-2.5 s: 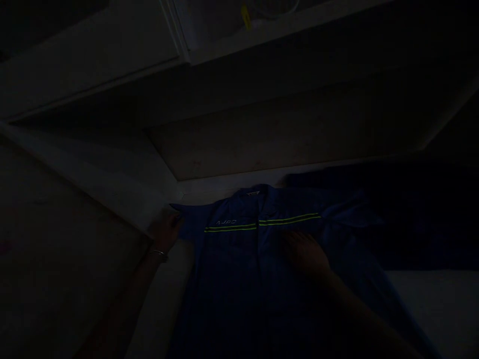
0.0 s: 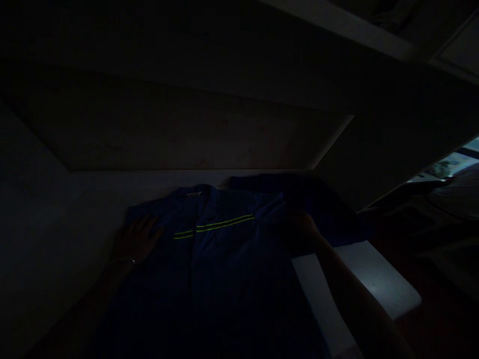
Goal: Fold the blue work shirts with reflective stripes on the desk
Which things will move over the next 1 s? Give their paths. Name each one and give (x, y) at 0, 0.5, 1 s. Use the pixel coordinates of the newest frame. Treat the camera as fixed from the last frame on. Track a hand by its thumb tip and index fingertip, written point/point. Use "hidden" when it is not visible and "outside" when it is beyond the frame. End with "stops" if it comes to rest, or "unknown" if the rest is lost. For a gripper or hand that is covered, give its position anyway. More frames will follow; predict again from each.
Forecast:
right hand: (289, 216)/(288, 218) (290, 217)/(288, 217) (286, 202)/(285, 203)

